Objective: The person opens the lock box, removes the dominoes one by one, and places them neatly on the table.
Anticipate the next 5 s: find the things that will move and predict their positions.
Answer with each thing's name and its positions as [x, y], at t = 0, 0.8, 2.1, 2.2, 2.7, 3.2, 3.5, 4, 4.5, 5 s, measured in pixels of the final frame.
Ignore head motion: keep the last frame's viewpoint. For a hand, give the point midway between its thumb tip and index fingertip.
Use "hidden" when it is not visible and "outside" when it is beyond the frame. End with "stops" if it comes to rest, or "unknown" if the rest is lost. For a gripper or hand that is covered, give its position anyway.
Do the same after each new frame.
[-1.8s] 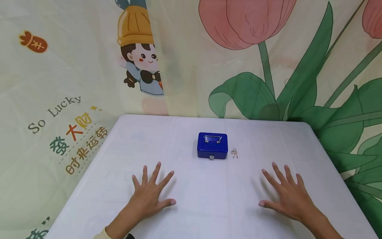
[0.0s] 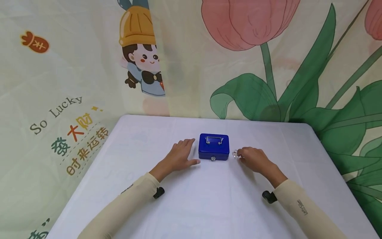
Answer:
small silver keys on a ring: [236, 155] [236, 155] [234, 159] [230, 160] [218, 163] [215, 162] stops
left hand: [188, 149] [195, 144] stops
right hand: [228, 157] [224, 155] [224, 161] [221, 162] [209, 166] [206, 168] stops

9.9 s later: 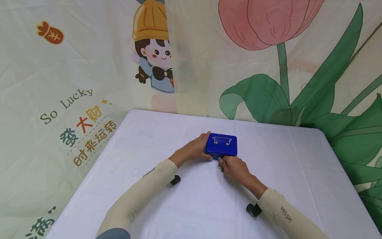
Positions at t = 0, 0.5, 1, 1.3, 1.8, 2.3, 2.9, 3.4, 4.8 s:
right hand: [210, 163] [211, 163] [211, 165] [213, 166] [226, 156] [224, 149] [222, 148] [222, 147] [225, 146]

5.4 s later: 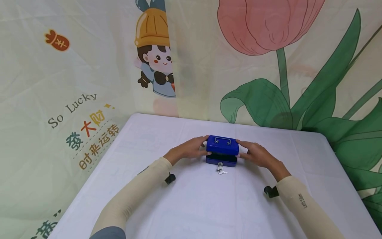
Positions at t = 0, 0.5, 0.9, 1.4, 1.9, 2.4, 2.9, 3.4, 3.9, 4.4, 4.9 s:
left hand: [201, 143] [199, 139] stops
right hand: [226, 147] [226, 145] [226, 144] [225, 142] [225, 141] [224, 138] [225, 137] [224, 137] [225, 136] [227, 137] [230, 140]

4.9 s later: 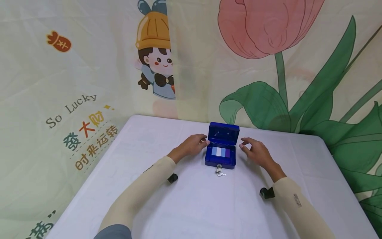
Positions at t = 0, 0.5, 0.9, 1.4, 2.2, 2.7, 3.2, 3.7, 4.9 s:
left hand: [198, 139] [199, 145] [200, 148] [202, 151] stops
right hand: [229, 142] [225, 140] [215, 143] [207, 149] [203, 152] [201, 154] [198, 155] stops

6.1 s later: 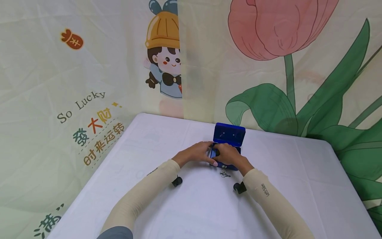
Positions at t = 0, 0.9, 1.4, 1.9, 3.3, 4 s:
right hand: [202, 153] [202, 153] [204, 153] [205, 153] [211, 152] [214, 153]

